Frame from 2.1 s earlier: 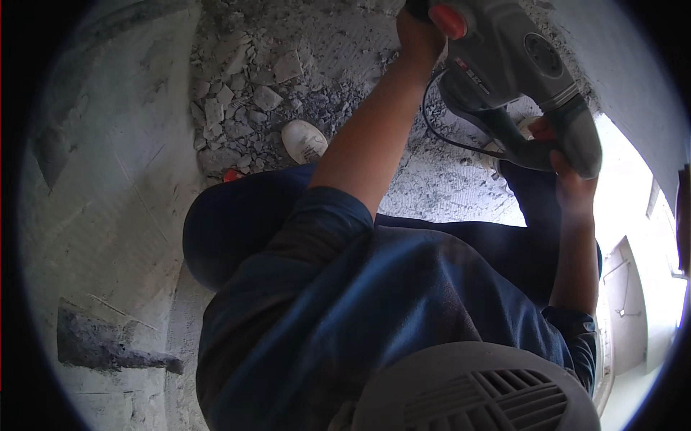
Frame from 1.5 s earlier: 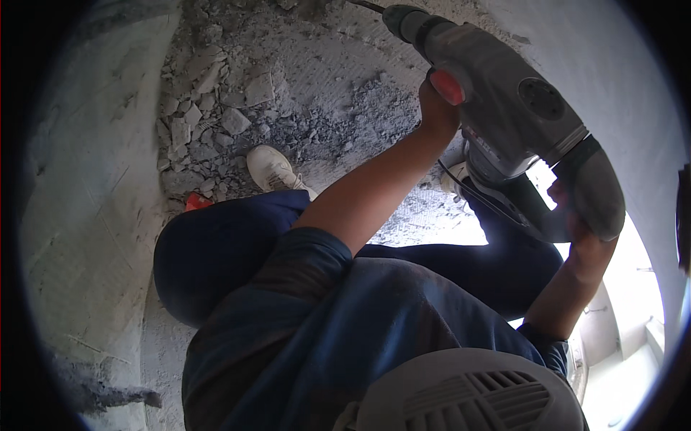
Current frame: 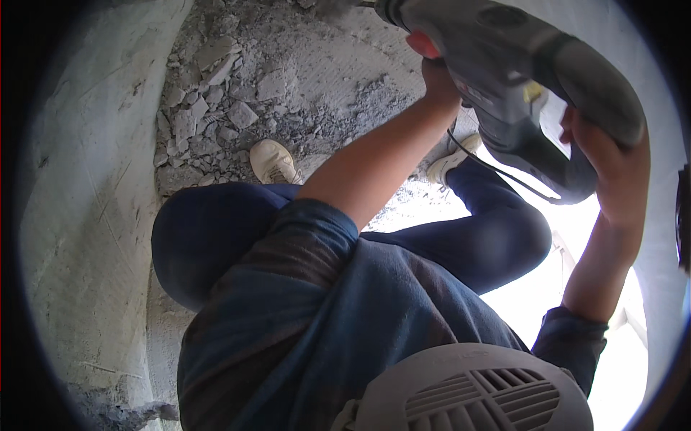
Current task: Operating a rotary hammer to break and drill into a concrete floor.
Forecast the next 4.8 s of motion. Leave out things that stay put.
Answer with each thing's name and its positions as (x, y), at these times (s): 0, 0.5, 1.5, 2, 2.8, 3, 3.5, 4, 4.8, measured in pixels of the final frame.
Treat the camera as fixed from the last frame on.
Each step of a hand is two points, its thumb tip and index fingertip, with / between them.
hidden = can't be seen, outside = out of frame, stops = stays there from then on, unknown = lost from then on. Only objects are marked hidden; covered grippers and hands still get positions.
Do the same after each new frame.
grey and green rotary hammer: (510, 67) (498, 78) (529, 85) (513, 64) (500, 80) (494, 80) (483, 95) (474, 90) (464, 103)
left hand: (440, 41)/(456, 32) (432, 33)/(456, 25) (460, 44)/(472, 44) (444, 36)/(459, 30) (431, 34)/(453, 27) (431, 35)/(453, 28) (424, 39)/(444, 32) (419, 38)/(437, 31) (416, 47)/(431, 40)
right hand: (581, 129)/(573, 101) (551, 132)/(542, 104) (602, 158)/(592, 136) (582, 108)/(573, 94) (567, 124)/(559, 106) (557, 130)/(551, 115) (530, 150)/(530, 123) (524, 149)/(521, 128) (505, 168)/(507, 144)

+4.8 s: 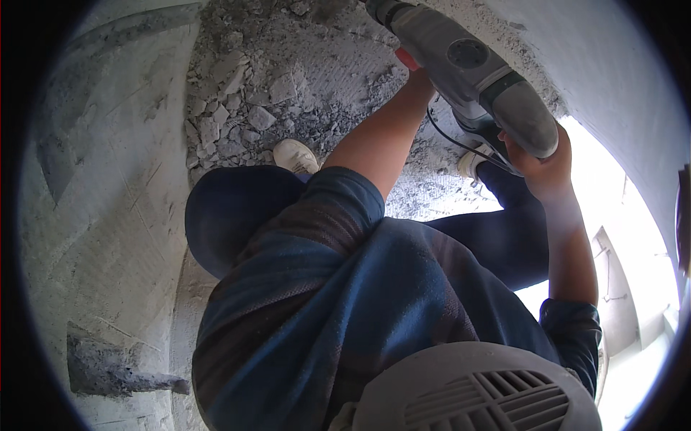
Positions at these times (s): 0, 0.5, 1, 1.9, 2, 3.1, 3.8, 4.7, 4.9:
grey and green rotary hammer: (466, 81) (468, 59) (466, 57) (505, 47) (499, 45) (483, 73) (471, 90) (527, 10) (521, 1)
left hand: (416, 34)/(431, 26) (419, 27)/(433, 21) (418, 22)/(433, 21) (426, 6)/outside (422, 8)/outside (411, 34)/(427, 24) (428, 51)/(442, 39) outside outside
right hand: (507, 141)/(509, 115) (511, 113)/(505, 87) (506, 29)/(491, 23) (563, 97)/(541, 63) (559, 104)/(541, 72) (536, 151)/(542, 117) (503, 168)/(509, 139) (602, 11)/outside unknown

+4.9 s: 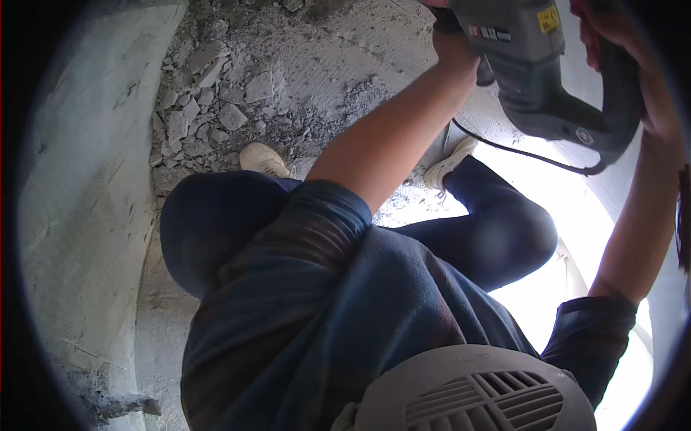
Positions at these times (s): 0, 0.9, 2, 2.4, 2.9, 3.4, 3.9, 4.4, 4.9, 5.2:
grey and green rotary hammer: (524, 30) (520, 42) (490, 89) (475, 62) (483, 107) (465, 111) (424, 108) (428, 88) (420, 86) (431, 82)
left hand: (442, 13)/(459, 6) (441, 13)/(458, 7) (434, 38)/(451, 34) (417, 16)/(439, 12) (429, 53)/(437, 48) (413, 57)/(431, 52) (389, 63)/(403, 58) (382, 53)/(391, 48) (378, 51)/(385, 47) (378, 45)/(385, 42)
right hand: (604, 41)/(590, 29) (591, 39)/(582, 31) (545, 144)/(538, 127) (529, 108)/(523, 96) (526, 168)/(521, 149) (497, 182)/(498, 163) (451, 189)/(462, 156) (467, 160)/(471, 135) (462, 157)/(464, 133) (470, 140)/(468, 123)

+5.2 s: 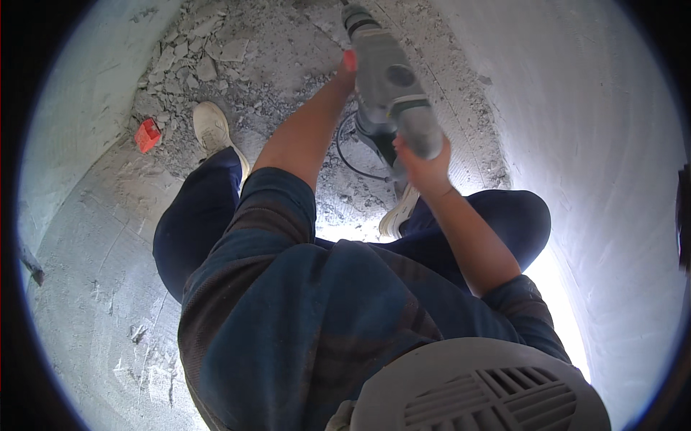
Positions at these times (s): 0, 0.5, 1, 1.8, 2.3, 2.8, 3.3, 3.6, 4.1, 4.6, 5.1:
grey and green rotary hammer: (389, 88) (404, 87) (413, 77) (396, 92) (381, 91) (393, 106) (416, 86) (393, 92) (435, 104) (444, 87) (423, 45)
left hand: (360, 49)/(371, 51) (373, 60)/(372, 56) (380, 34)/(383, 36) (365, 63)/(371, 59) (344, 58)/(354, 53) (363, 63)/(376, 61) (383, 60)/(381, 54) (357, 65)/(353, 59) (405, 85)/(401, 76) (407, 64)/(418, 56) (390, 34)/(416, 30)
right hand: (395, 143)/(402, 127) (427, 141)/(425, 130) (439, 138)/(436, 122) (423, 163)/(419, 145) (410, 157)/(408, 138) (406, 177)/(410, 155) (443, 148)/(437, 130) (433, 148)/(424, 123) (477, 172)/(470, 154) (480, 149)/(478, 131) (436, 65)/(442, 60)

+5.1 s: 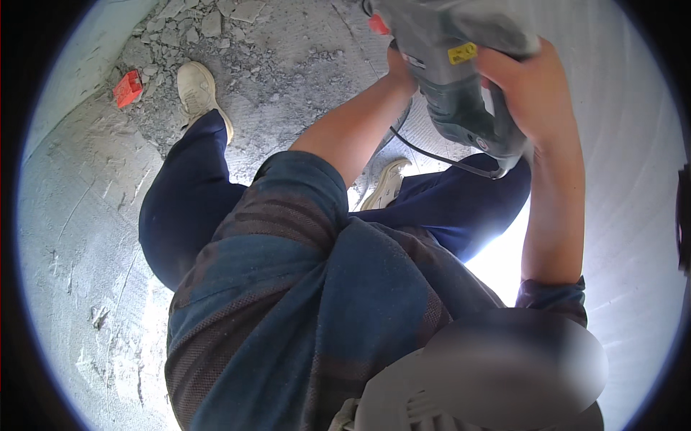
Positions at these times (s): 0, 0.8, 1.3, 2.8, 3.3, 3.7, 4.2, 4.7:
grey and green rotary hammer: (445, 43) (420, 54) (462, 84) (436, 71) (404, 86) (447, 87) (457, 90) (449, 68)
left hand: (405, 28)/(426, 30) (390, 26)/(411, 28) (422, 49)/(439, 53) (407, 45)/(419, 43) (378, 57)/(374, 56) (411, 52)/(413, 53) (421, 58)/(432, 59) (415, 41)/(431, 42)
right hand: (482, 61)/(481, 58) (454, 83)/(459, 67) (505, 133)/(502, 119) (474, 109)/(475, 95) (430, 137)/(427, 124) (482, 147)/(481, 130) (503, 134)/(500, 120) (486, 99)/(484, 91)

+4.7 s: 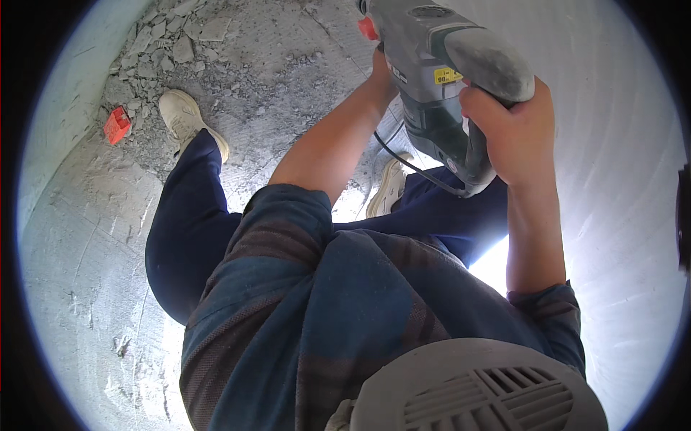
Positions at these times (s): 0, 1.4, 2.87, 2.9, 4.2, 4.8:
grey and green rotary hammer: (432, 56) (452, 86) (448, 105) (451, 106) (414, 87) (407, 94)
left hand: (395, 30)/(413, 28) (408, 47)/(421, 45) (406, 59)/(413, 61) (407, 61)/(415, 63) (377, 46)/(384, 48) (374, 57)/(376, 63)
right hand: (472, 93)/(471, 82) (493, 141)/(492, 126) (487, 164)/(487, 149) (492, 166)/(490, 152) (447, 138)/(450, 120) (440, 151)/(439, 139)

